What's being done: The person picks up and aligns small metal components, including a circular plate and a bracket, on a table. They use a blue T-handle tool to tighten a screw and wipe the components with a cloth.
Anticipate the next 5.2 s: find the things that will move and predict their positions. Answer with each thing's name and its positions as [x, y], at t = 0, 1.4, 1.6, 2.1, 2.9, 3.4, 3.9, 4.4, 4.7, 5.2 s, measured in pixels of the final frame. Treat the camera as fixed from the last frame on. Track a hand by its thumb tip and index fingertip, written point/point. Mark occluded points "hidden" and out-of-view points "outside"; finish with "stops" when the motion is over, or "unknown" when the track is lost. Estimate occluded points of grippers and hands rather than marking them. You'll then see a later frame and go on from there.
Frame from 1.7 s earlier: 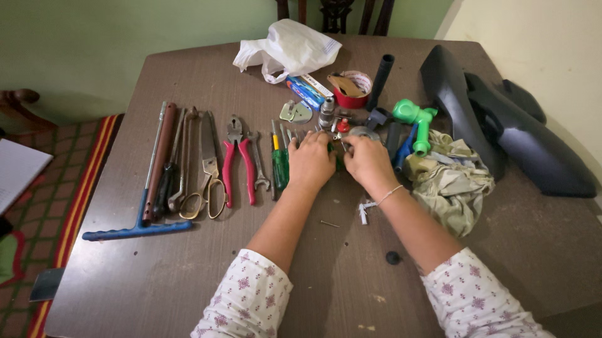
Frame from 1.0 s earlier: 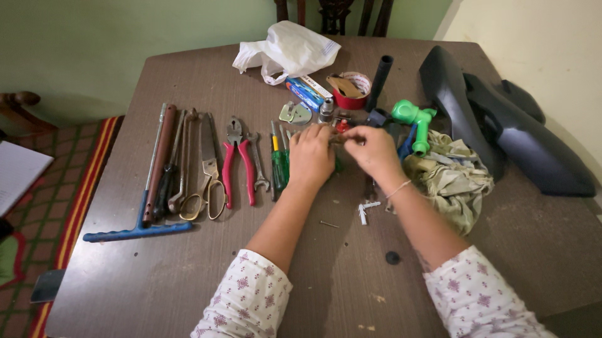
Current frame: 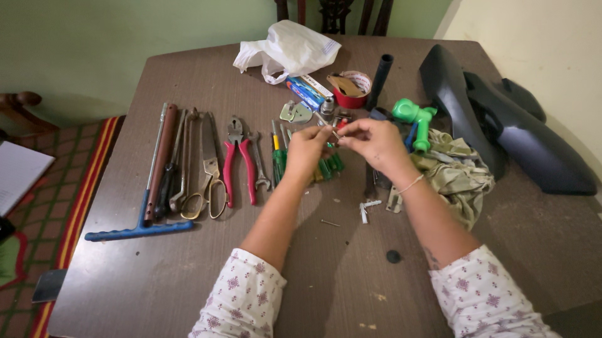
long silver bolt: [327, 126] [337, 145] stops
small steel spanner: hidden hidden hidden hidden hidden hidden hidden hidden [377, 153] [306, 154]
left hand: [329, 128]/[334, 132] [327, 152]/[326, 141] [328, 152]/[325, 141] [353, 155]/[349, 148] [372, 183]/[364, 174] [375, 180]/[361, 167] [376, 179]/[365, 151] [377, 168]/[360, 148] [329, 148]/[321, 145] [259, 148]/[249, 144]
right hand: [343, 142]/[343, 134] [351, 156]/[349, 150] [355, 152]/[352, 146] [390, 129]/[387, 125] [389, 146]/[389, 140] [391, 142]/[391, 137] [375, 163]/[374, 153] [378, 162]/[377, 151] [376, 157]/[379, 152] [310, 159]/[309, 154]

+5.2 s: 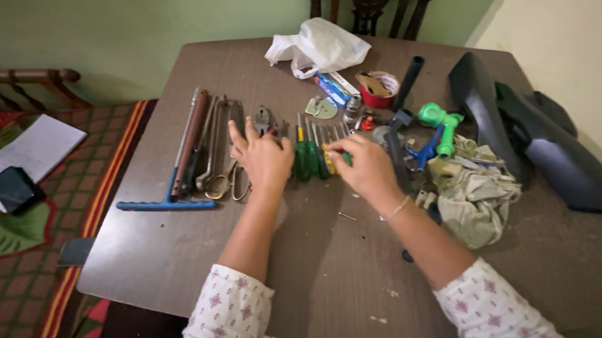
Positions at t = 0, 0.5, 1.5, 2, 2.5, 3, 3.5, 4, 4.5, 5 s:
small steel spanner: [329, 150] [286, 128] [281, 131] [283, 126] [284, 126] [284, 130] [286, 130] [288, 143] stops
left hand: [282, 141]/[273, 136] [279, 139]/[277, 139] [280, 152]/[275, 137] [282, 146]/[277, 138] [280, 148]/[277, 137] [278, 150]/[277, 140] [279, 147]/[279, 139] [280, 151]/[277, 140] [309, 154]/[304, 140] [342, 170]/[341, 156]
right hand: [332, 156]/[332, 151] [289, 135]/[291, 122] [283, 133]/[284, 125] [283, 138]/[283, 137] [283, 139]/[282, 135] [290, 148]/[287, 142] [292, 152]/[288, 145] [297, 160]/[291, 153] [354, 142]/[346, 134] [391, 157]/[399, 141]

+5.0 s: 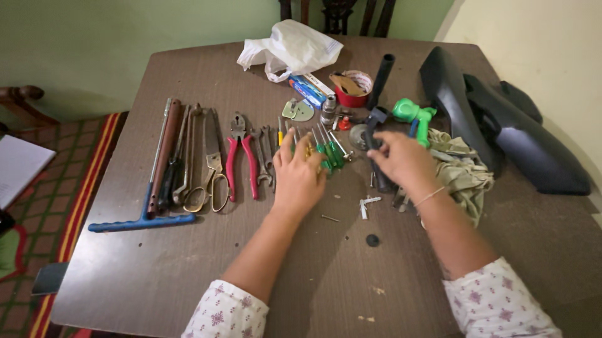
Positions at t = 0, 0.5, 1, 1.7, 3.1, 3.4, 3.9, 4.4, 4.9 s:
black plastic tube: [374, 153] [376, 149] [367, 141] [330, 131] [198, 88] [206, 90] [233, 88] [280, 79] [265, 92]
black plastic tube: [380, 81] [380, 81] [380, 81] [380, 81] [265, 84] [254, 92] stops
left hand: [323, 171]/[320, 158] [326, 173]/[327, 161] [346, 179]/[339, 158] [327, 163]/[321, 143] [234, 125]/[214, 120] [236, 127]/[215, 125] [247, 129]/[227, 122] [245, 135]/[227, 119] [247, 136]/[230, 121]
right hand: [371, 155]/[378, 139] [370, 147]/[382, 121] [376, 133]/[386, 114] [375, 125]/[384, 105] [257, 82]/[261, 54] [241, 93]/[240, 61] [253, 77]/[255, 58] [272, 83]/[281, 70] [259, 100]/[268, 83]

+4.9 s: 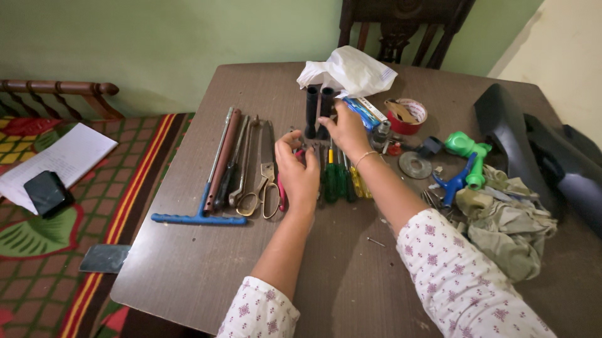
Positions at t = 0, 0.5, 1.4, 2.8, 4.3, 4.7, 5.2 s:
crumpled beige cloth: [506, 223] [506, 223] [506, 223] outside outside stops
blue plastic tap: [455, 183] [455, 183] [455, 183] [455, 183] [497, 205] [520, 196] [550, 197]
left hand: [310, 151]/[297, 135] [319, 153]/[309, 137] [396, 196]/[402, 187] [453, 208]/[456, 196] [380, 249]/[374, 240] [432, 207]/[423, 200] [414, 209]/[413, 208]
right hand: [320, 118]/[330, 104] [345, 126]/[355, 96] [467, 177]/[467, 168] outside [471, 192]/[467, 186] [447, 206]/[445, 196] [443, 214]/[446, 210]

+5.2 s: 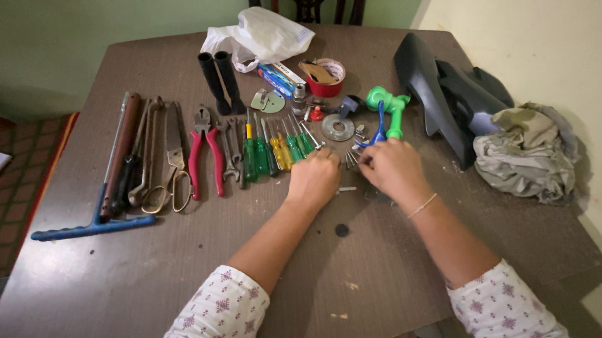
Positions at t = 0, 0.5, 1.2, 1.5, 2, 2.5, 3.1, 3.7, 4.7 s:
bunch of metal screws: [350, 161] [350, 161] [322, 148] [323, 145] [326, 143] [329, 146] [333, 146] [314, 135] [333, 145]
left hand: [333, 168]/[332, 167] [337, 157]/[334, 151] [322, 136]/[311, 141] [324, 143]/[323, 143] [327, 149]/[328, 141] [328, 148]/[330, 141] [338, 160]/[337, 147] [316, 141]/[320, 131] [337, 151]/[334, 149]
right hand: [361, 168]/[364, 164] [354, 152]/[363, 151] [352, 176]/[342, 170] [350, 176]/[348, 168] [346, 179]/[349, 173] [348, 159]/[349, 154] [345, 154]/[345, 138] [347, 179]/[348, 173] [355, 143]/[355, 136]

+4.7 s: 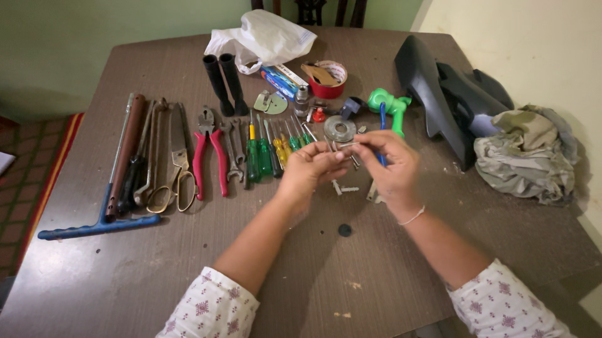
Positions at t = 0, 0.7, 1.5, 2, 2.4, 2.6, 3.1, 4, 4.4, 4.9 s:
bunch of metal screws: [336, 148] [335, 146] [321, 140] [313, 138] [312, 136] [316, 141] [333, 147] [329, 148] [330, 150] [335, 152]
left hand: [340, 155]/[337, 152] [338, 149]/[343, 145] [325, 143]/[317, 145] [314, 139]/[322, 134] [317, 142]/[323, 133] [322, 145]/[326, 136] [331, 151]/[337, 146] [327, 149]/[341, 146] [326, 151]/[340, 149] [329, 150]/[344, 151]
right hand: [358, 147]/[358, 140] [345, 157]/[349, 153] [356, 172]/[358, 161] [359, 176]/[363, 165] [356, 159]/[354, 150] [357, 151]/[359, 143] [345, 158]/[348, 147] [343, 166]/[339, 159] stops

